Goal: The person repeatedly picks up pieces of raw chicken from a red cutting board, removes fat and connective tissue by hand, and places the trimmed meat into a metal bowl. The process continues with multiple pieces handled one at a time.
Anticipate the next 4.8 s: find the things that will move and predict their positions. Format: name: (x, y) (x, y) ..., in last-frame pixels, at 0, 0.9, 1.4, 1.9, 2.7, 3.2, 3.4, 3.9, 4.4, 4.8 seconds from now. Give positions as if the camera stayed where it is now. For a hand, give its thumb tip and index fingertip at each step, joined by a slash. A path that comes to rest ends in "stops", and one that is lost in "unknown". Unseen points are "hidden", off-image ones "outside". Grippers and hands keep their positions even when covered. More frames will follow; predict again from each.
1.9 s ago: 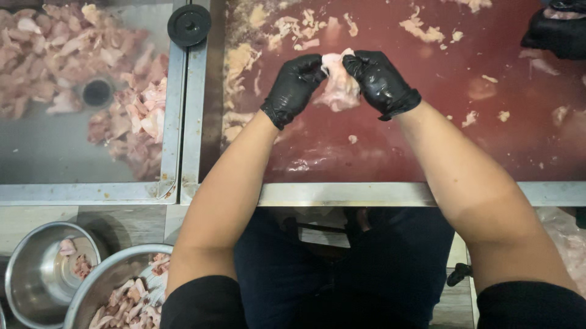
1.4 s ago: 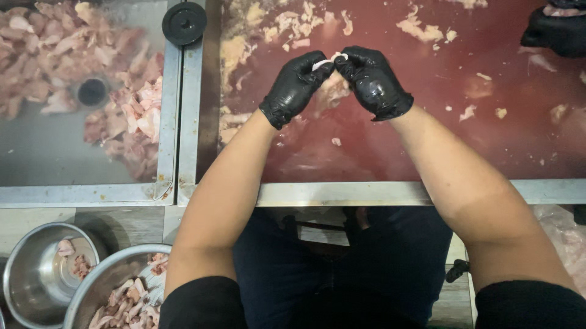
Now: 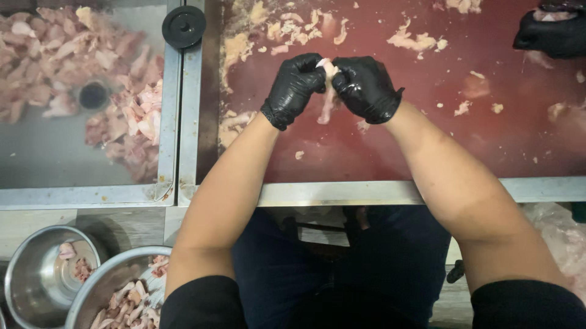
raw chicken piece with loose skin: (327, 87) (340, 84) (330, 87) (323, 86) (322, 82) (331, 84) (334, 80) (331, 86) (337, 94) (340, 73)
left hand: (325, 71)/(328, 73) (334, 76)/(338, 65) (323, 62)/(325, 72) (325, 67)/(327, 62) (319, 57)/(328, 58) (314, 53)/(322, 57) (314, 54)/(322, 55) (332, 83)/(325, 70) (324, 84)/(323, 85) (312, 74)/(317, 64)
right hand: (330, 77)/(330, 79) (348, 50)/(348, 64) (342, 70)/(336, 65) (330, 73)/(335, 70) (327, 70)/(328, 76) (340, 57)/(340, 69) (345, 51)/(343, 66) (335, 64)/(334, 75) (343, 63)/(344, 74) (355, 64)/(361, 56)

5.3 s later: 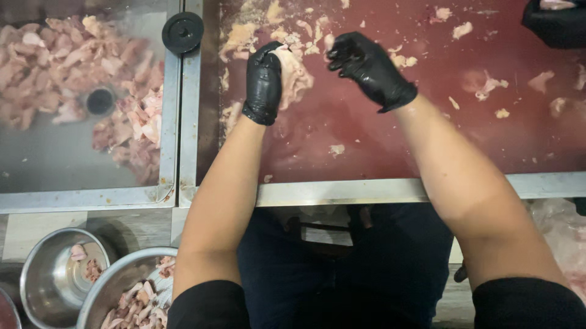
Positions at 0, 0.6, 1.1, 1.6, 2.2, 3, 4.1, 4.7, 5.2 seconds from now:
raw chicken piece with loose skin: (292, 76) (314, 82) (327, 74) (270, 76) (299, 83) (327, 81) hidden hidden hidden
left hand: (278, 51)/(288, 52) (308, 67)/(316, 60) (305, 63)/(303, 70) (248, 41)/(253, 53) (294, 56)/(298, 53) (327, 84)/(334, 84) (280, 126)/(271, 127) (306, 153)/(290, 154) (307, 57)/(306, 84)
right hand: (340, 64)/(339, 54) (318, 82)/(324, 80) (342, 72)/(343, 66) (402, 18)/(400, 35) (336, 71)/(326, 64) (340, 52)/(331, 51) (347, 104)/(362, 109) (349, 101)/(363, 102) (365, 90)/(372, 88)

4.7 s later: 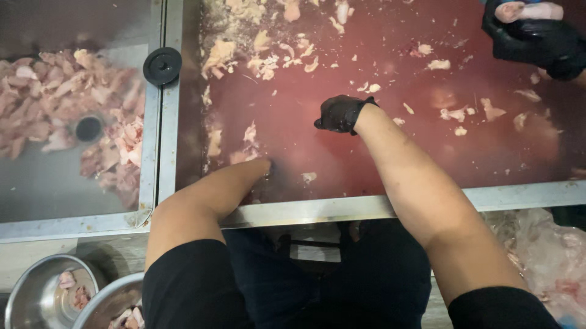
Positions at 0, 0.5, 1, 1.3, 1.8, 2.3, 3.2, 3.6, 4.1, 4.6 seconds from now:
raw chicken drumstick: hidden (277, 104) (299, 78) (297, 96) (291, 80) (294, 101) (269, 87) hidden hidden hidden
left hand: (285, 173)/(270, 174) (274, 86)/(277, 109) (284, 71)/(315, 77) (279, 73)/(305, 92) (300, 95)/(302, 83) (286, 79)/(317, 76) (262, 65)/(281, 75) (93, 100)/(116, 84) (282, 138)/(267, 133) (280, 173)/(269, 170)
right hand: (317, 124)/(332, 124) (335, 112)/(343, 110) (281, 111)/(295, 40) (284, 99)/(290, 79) (339, 75)/(344, 79) (280, 109)/(283, 66) (343, 66)/(351, 65) (324, 113)/(340, 115) (327, 121)/(346, 125) (319, 129)/(340, 136)

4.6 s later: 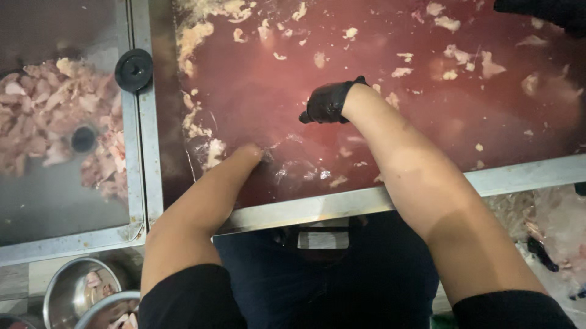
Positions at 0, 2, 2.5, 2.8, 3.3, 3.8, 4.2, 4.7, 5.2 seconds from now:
plump pale chicken piece: hidden (325, 117) (307, 110) (295, 105) (271, 95) (273, 71) (280, 74) (185, 46) hidden
left hand: (273, 165)/(263, 163) (316, 142)/(314, 134) unknown
right hand: (304, 118)/(328, 122) (348, 103)/(349, 108) unknown

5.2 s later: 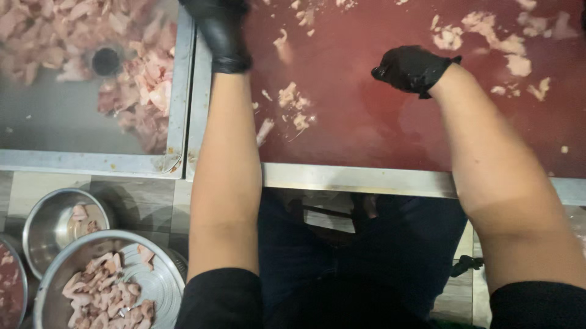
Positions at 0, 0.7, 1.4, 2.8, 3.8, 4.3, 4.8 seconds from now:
raw chicken thigh piece: hidden hidden (339, 60) (355, 29) (292, 23) (351, 37) (365, 49)
right hand: (374, 73)/(389, 78) (367, 88)/(392, 99) (380, 53)/(382, 68) (380, 9)/(381, 6) (407, 12)/(398, 19) (356, 54)/(365, 20) (390, 12)/(379, 11)

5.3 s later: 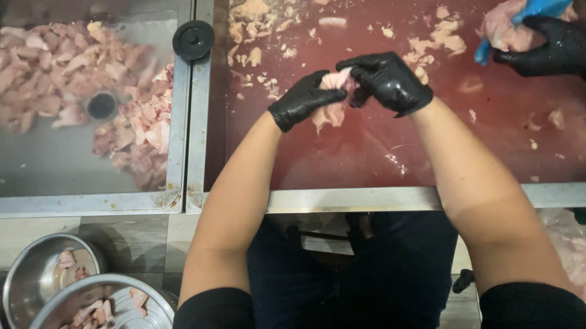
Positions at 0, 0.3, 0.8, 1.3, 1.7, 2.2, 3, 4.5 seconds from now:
raw chicken thigh piece: (333, 93) (336, 80) (320, 68) (325, 78) (330, 81) (331, 89) (321, 65) hidden
left hand: (341, 89)/(343, 86) (339, 85)/(332, 78) (323, 77)/(316, 66) (328, 86)/(324, 67) (335, 86)/(338, 64) (328, 88)/(325, 71) (312, 60)/(315, 57) (160, 37)/(157, 43)
right hand: (355, 70)/(343, 68) (370, 47)/(356, 46) (403, 47)/(396, 32) (342, 77)/(341, 68) (334, 90)/(334, 79) (375, 49)/(375, 64) (336, 78)/(335, 87) (346, 88)/(346, 90)

